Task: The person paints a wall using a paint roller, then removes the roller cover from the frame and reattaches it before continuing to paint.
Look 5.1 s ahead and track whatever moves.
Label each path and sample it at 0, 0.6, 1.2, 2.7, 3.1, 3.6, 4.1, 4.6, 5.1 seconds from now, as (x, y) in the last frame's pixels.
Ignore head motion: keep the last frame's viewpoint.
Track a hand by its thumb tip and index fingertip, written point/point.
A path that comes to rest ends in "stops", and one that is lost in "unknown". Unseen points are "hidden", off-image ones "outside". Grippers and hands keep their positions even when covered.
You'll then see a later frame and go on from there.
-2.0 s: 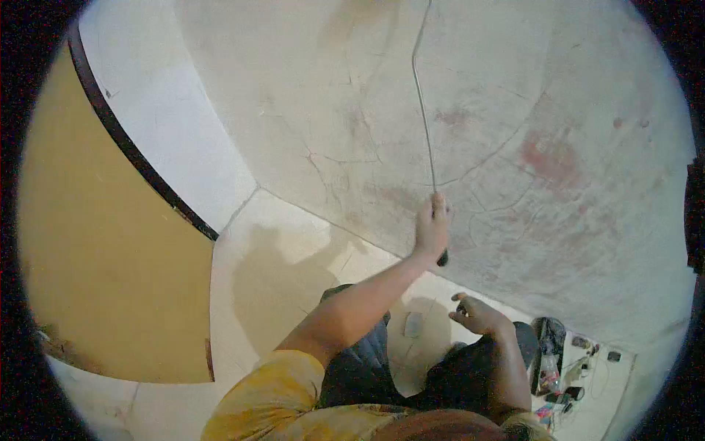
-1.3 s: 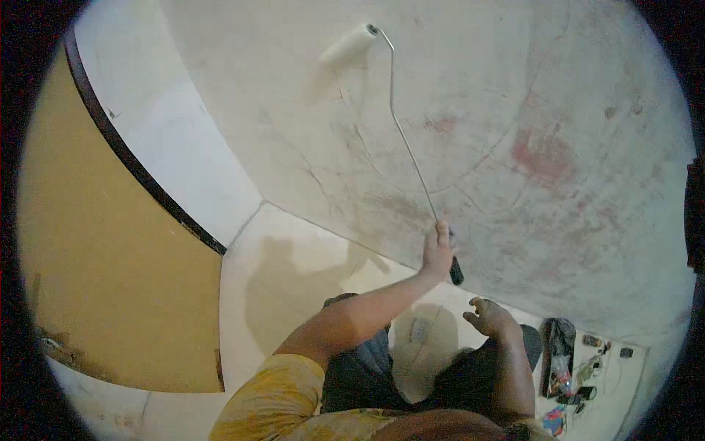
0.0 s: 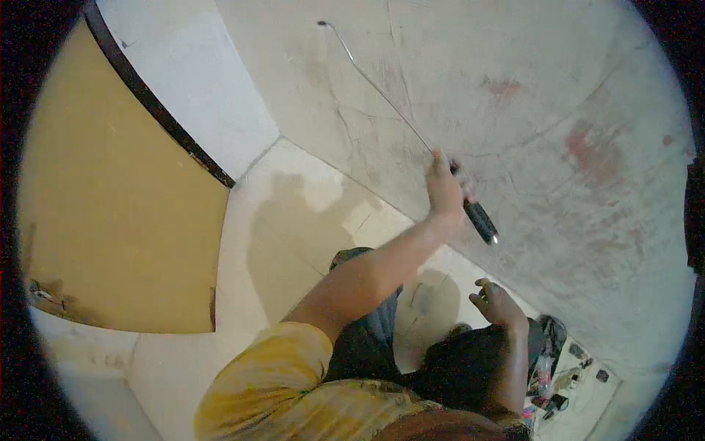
long-handled paint roller: (401, 117) (392, 116) (405, 130) (425, 166) (395, 138) (415, 155) (432, 176) (437, 182) (432, 178)
left hand: (432, 151)/(451, 168) (420, 140)/(443, 153) (437, 151)/(454, 168) (461, 191)/(478, 210) (422, 151)/(439, 161) (447, 171)/(463, 187) (467, 200)/(484, 218) (469, 205)/(485, 222) (463, 200)/(479, 217)
right hand: (472, 298)/(480, 285) (472, 298)/(480, 283) (471, 298)/(479, 284) (467, 294)/(475, 282) (465, 293)/(472, 280) (465, 291)/(472, 280) (466, 294)/(474, 283) (466, 287)/(473, 271) (466, 288)/(473, 273)

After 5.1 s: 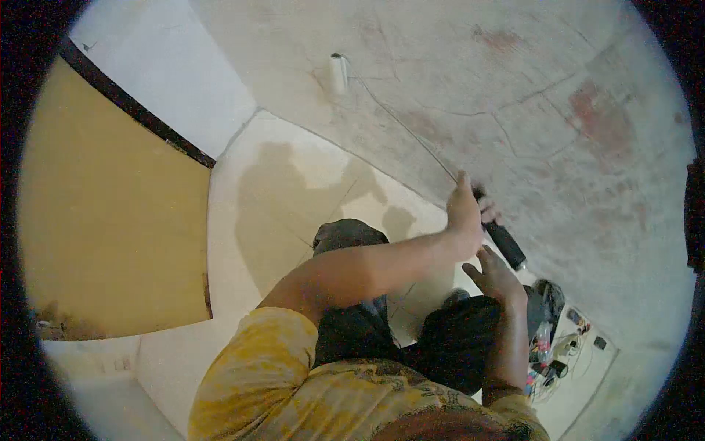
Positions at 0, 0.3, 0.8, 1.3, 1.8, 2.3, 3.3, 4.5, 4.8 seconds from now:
long-handled paint roller: (424, 147) (399, 120) (425, 136) (422, 133) (429, 139) (433, 155) (405, 131) (396, 116) (420, 143)
left hand: (461, 171)/(480, 191) (428, 129)/(449, 138) (454, 148)/(473, 166) (446, 144)/(469, 155) (454, 153)/(476, 166) (465, 175)/(488, 194) (429, 136)/(457, 147) (398, 120)/(434, 128) (425, 144)/(468, 157)
right hand: (466, 266)/(472, 248) (466, 267)/(472, 250) (468, 265)/(474, 248) (468, 266)/(474, 249) (468, 265)/(473, 248) (470, 278)/(476, 260) stops

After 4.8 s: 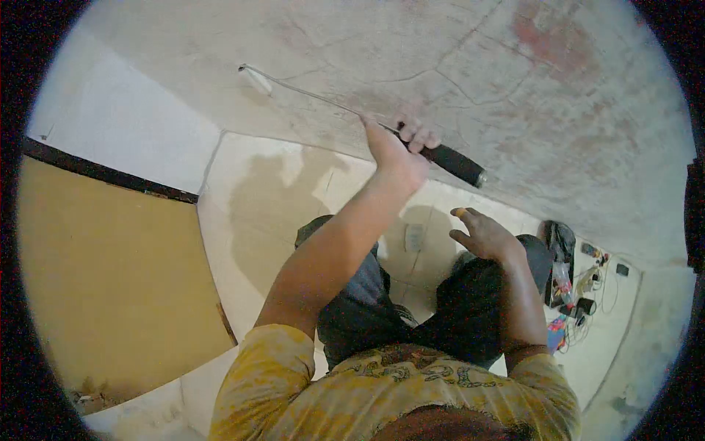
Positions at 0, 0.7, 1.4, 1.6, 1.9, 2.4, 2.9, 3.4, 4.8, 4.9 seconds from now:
long-handled paint roller: (352, 112) (362, 115) (339, 111) (322, 103) (358, 123) (379, 129) (354, 118) (353, 109) (407, 140) (381, 123)
left hand: (358, 112)/(404, 110) (372, 118)/(420, 114) (342, 112)/(383, 113) (328, 99)/(364, 95) (380, 135)/(424, 136) (412, 146)/(460, 153) (368, 124)/(415, 127) (350, 102)/(385, 102) (410, 123)/(434, 134) (383, 107)/(403, 109)
right hand: (453, 233)/(457, 212) (452, 230)/(455, 212) (448, 233)/(451, 212) (450, 232)/(452, 212) (447, 234)/(449, 214) (457, 236)/(457, 217) (452, 235)/(454, 215) (457, 217)/(464, 183) (470, 204)/(484, 168) (470, 203)/(484, 166)

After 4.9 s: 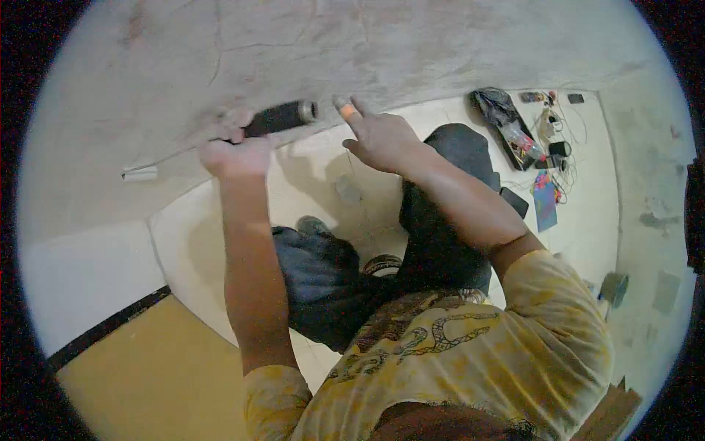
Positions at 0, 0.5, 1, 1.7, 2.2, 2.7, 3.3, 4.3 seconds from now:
long-handled paint roller: (209, 142) (224, 143) (227, 145) (178, 153) (185, 152) (200, 151) (202, 146) (214, 151)
left hand: (203, 126)/(216, 115) (212, 128)/(246, 115) (231, 137)/(273, 115) (180, 152)/(205, 124) (188, 149)/(217, 114) (207, 150)/(246, 120) (203, 145)/(241, 115) (232, 145)/(269, 114)
right hand: (350, 143)/(340, 97) (351, 145)/(339, 99) (351, 145)/(350, 117) (338, 147)/(334, 114) (340, 151)/(340, 114) (348, 150)/(343, 117) (347, 148)/(342, 110) (341, 154)/(344, 136)

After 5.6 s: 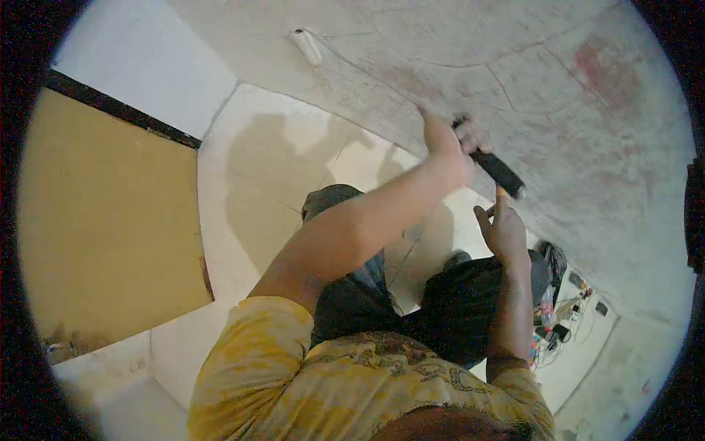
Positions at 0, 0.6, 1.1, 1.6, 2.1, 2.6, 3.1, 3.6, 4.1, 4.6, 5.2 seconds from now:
long-handled paint roller: (403, 95) (401, 93) (413, 103) (420, 114) (424, 119) (427, 125) (423, 124) (410, 108) (408, 98) (490, 77) (383, 54)
left hand: (416, 105)/(463, 116) (413, 101)/(459, 111) (426, 116)/(473, 130) (439, 132)/(486, 151) (446, 138)/(492, 161) (447, 141)/(492, 160) (447, 144)/(491, 161) (426, 118)/(472, 131) (417, 101)/(460, 109) (485, 86)/(500, 138) (408, 73)/(453, 102)
right hand: (480, 211)/(499, 187) (479, 210)/(496, 184) (477, 208)/(492, 197) (482, 215)/(489, 191) (484, 217)/(487, 196) (475, 217)/(482, 195) (475, 219)/(482, 194) (479, 215)/(491, 191) (477, 214)/(493, 177) (476, 213)/(496, 181) (482, 224)/(503, 188)

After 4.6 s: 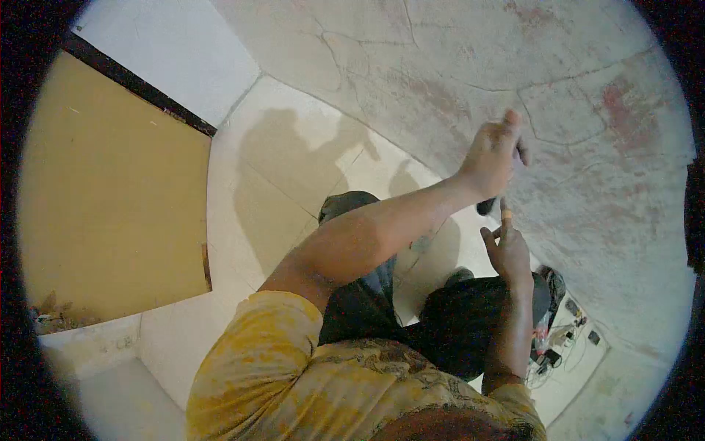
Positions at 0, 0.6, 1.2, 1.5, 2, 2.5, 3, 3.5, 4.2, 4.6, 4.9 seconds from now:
long-handled paint roller: (515, 99) (411, 64) (501, 48) (384, 50) (583, 108) (563, 202) (574, 207) (598, 210) (622, 246) (629, 286) (603, 258)
left hand: (510, 109)/(518, 162) (434, 86)/(476, 120) (496, 96)/(499, 136) (410, 77)/(455, 106) (518, 146)/(486, 160) (524, 192)/(491, 175) (530, 183)/(504, 166) (501, 116)/(492, 121) (521, 162)/(543, 180) outside unknown
right hand: (485, 232)/(507, 202) (489, 244)/(514, 210) (488, 244)/(512, 210) (489, 247)/(514, 212) (493, 241)/(517, 212) (553, 222)/(571, 208) (583, 216)/(597, 216) (607, 224)/(623, 228) (624, 241)/(636, 244) (601, 240)/(634, 244) (550, 220)/(608, 215)

